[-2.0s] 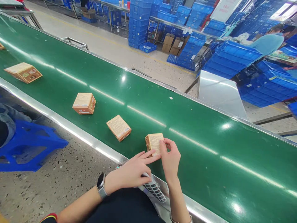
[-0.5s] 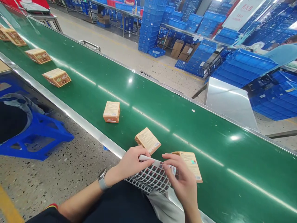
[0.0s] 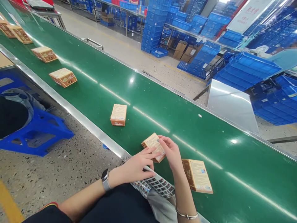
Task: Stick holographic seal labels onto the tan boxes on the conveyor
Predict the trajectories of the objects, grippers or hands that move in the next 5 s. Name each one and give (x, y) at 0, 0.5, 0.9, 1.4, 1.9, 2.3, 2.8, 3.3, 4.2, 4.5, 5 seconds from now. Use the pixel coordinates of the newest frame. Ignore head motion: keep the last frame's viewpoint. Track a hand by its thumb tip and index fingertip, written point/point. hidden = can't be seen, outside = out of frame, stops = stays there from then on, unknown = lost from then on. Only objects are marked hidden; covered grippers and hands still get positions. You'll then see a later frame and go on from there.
sheet of holographic seal labels: (155, 185) (160, 191) (163, 187) (151, 183) (151, 182) (151, 179) (150, 180) (153, 184) (160, 194) (161, 193) (154, 186)
tan printed box: (154, 147) (160, 151) (253, 220) stops
tan printed box: (119, 115) (119, 115) (119, 115) (119, 115) (119, 115) (119, 115) (119, 115) (165, 147) (178, 158) (212, 186) (212, 186)
left hand: (154, 176)/(152, 179) (161, 183)/(157, 185) (160, 177)/(159, 179) (155, 167)/(154, 167) (153, 164)/(152, 170) (151, 162)/(151, 167) (151, 160)/(152, 164) (155, 174)/(152, 177) (166, 187)/(163, 190) (161, 179)/(162, 183) (159, 168)/(159, 172)
right hand: (158, 139)/(158, 142) (165, 145)/(166, 145) (178, 152)/(178, 151) (162, 171)/(159, 163) (161, 169)/(156, 169) (161, 167)/(159, 164) (164, 166)/(158, 165) (175, 143)/(171, 143) (185, 150)/(191, 151) (194, 158)/(193, 157) (166, 171)/(161, 170)

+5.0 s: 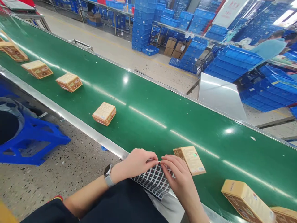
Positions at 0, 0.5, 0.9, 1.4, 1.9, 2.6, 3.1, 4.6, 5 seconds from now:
sheet of holographic seal labels: (153, 180) (122, 156) (126, 167) (128, 169) (136, 171) (147, 169) (148, 176) stops
tan printed box: (104, 113) (112, 117) (118, 122) (123, 126) (127, 130) (204, 171) stops
left hand: (157, 162)/(157, 166) (117, 133)/(116, 136) (123, 142)/(124, 146) (128, 152)/(130, 155) (137, 157)/(137, 161) (141, 156)/(141, 160) (150, 159)/(149, 163) (152, 160)/(151, 166) (152, 161)/(153, 165)
right hand: (163, 164)/(158, 164) (178, 151)/(177, 148) (159, 132)/(158, 132) (135, 121)/(135, 121) (140, 125)/(140, 127) (154, 140)/(153, 138) (157, 164)/(154, 155) (161, 162)/(159, 167) (161, 161)/(159, 167)

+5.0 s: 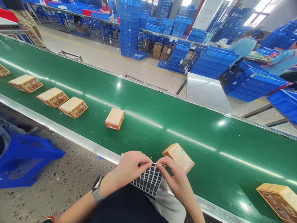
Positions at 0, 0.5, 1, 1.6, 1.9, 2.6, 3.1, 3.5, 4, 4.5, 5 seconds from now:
sheet of holographic seal labels: (148, 179) (147, 177) (140, 175) (134, 175) (138, 177) (149, 182) (153, 183) (144, 175) (137, 176) (133, 175) (141, 178)
tan printed box: (115, 119) (115, 119) (115, 119) (131, 136) (133, 143) (146, 147) (156, 152) (215, 183) stops
tan printed box: (73, 107) (73, 107) (73, 107) (73, 107) (73, 107) (73, 107) (73, 107) (73, 107) (73, 107) (129, 135) (137, 138)
left hand: (149, 163)/(151, 168) (147, 162)/(149, 168) (142, 157)/(142, 165) (135, 162)/(134, 169) (136, 163)/(136, 171) (149, 172)/(147, 180) (152, 169)/(152, 176) (147, 162)/(146, 165) (138, 155)/(139, 160) (132, 159)/(134, 164) (140, 168)/(139, 174)
right hand: (158, 163)/(156, 169) (159, 164)/(155, 162) (156, 161)/(154, 164) (137, 134)/(140, 118) (149, 133)/(148, 130) (157, 142)/(158, 146) (170, 144)/(171, 142) (154, 162)/(151, 159) (150, 159)/(147, 162) (143, 129)/(143, 127) (149, 134)/(147, 136)

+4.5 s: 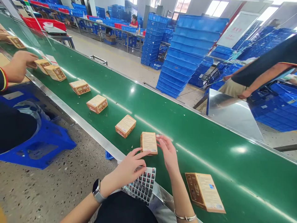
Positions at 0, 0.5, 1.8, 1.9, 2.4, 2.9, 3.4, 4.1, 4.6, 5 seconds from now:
sheet of holographic seal labels: (142, 185) (150, 190) (153, 192) (153, 191) (150, 188) (148, 194) (153, 199) (161, 205) (160, 203) (159, 202)
tan printed box: (149, 143) (154, 147) (244, 206) stops
tan printed box: (126, 126) (126, 126) (126, 126) (126, 126) (126, 126) (162, 152) (169, 159) (183, 167) (189, 175) (198, 181)
left hand: (143, 167)/(144, 173) (149, 179)/(148, 186) (159, 172)/(157, 176) (159, 172)/(158, 176) (154, 166)/(154, 172) (151, 176)/(151, 183) (158, 185)/(156, 192) (165, 194)/(163, 200) (160, 193)/(159, 198) (160, 192)/(159, 198)
right hand: (159, 138)/(158, 136) (163, 145)/(161, 147) (166, 177)/(163, 169) (166, 176)/(163, 167) (166, 174)/(164, 176) (173, 148)/(171, 146) (177, 153)/(175, 154) (185, 161)/(189, 151) (179, 167)/(177, 161) (187, 166)/(185, 163)

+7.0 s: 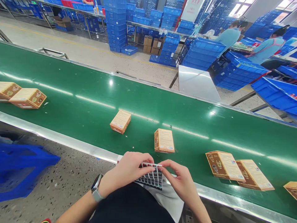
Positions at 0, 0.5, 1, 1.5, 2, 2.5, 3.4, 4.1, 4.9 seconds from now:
sheet of holographic seal labels: (149, 177) (150, 176) (156, 179) (159, 180) (164, 180) (164, 177) (159, 175) (160, 179) (162, 175)
tan printed box: (164, 141) (164, 141) (180, 144) (186, 146) (194, 148) (261, 172) stops
tan printed box: (121, 121) (121, 121) (121, 121) (121, 121) (121, 121) (121, 121) (176, 137) (187, 140) (215, 150)
left hand: (152, 167)/(151, 168) (153, 165)/(154, 169) (170, 171)/(167, 173) (174, 167)/(173, 172) (181, 170)/(180, 173) (169, 163)/(168, 164) (164, 163)/(165, 165) (172, 167)/(173, 170) (166, 159)/(167, 161)
right hand: (159, 166)/(157, 171) (166, 166)/(160, 165) (194, 144)/(189, 145) (192, 142)/(189, 142) (207, 143)/(211, 141) (175, 162)/(172, 156) (188, 140)/(185, 141) (189, 138)/(188, 140) (180, 153)/(179, 149)

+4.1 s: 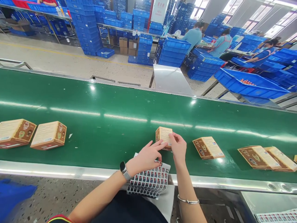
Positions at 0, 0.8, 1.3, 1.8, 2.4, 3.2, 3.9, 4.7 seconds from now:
sheet of holographic seal labels: (149, 180) (149, 177) (136, 178) (135, 181) (120, 178) (134, 178) (130, 183) (124, 183)
tan printed box: (164, 138) (179, 145) stops
tan printed box: (49, 135) (49, 135) (49, 135) (49, 135) (94, 141) (113, 142) (128, 143) (128, 143)
left hand: (159, 165)/(160, 167) (150, 159)/(152, 161) (141, 162)/(141, 165) (132, 169)/(132, 172) (116, 167)/(117, 170) (131, 169)/(129, 171) (131, 168)/(131, 168) (123, 165)/(124, 169)
right hand: (169, 133)/(170, 135) (162, 150)/(161, 146) (150, 159)/(146, 160) (140, 142)/(141, 144) (111, 131)/(112, 133) (121, 134)/(125, 133) (134, 164)/(132, 161) (130, 162)/(128, 167)

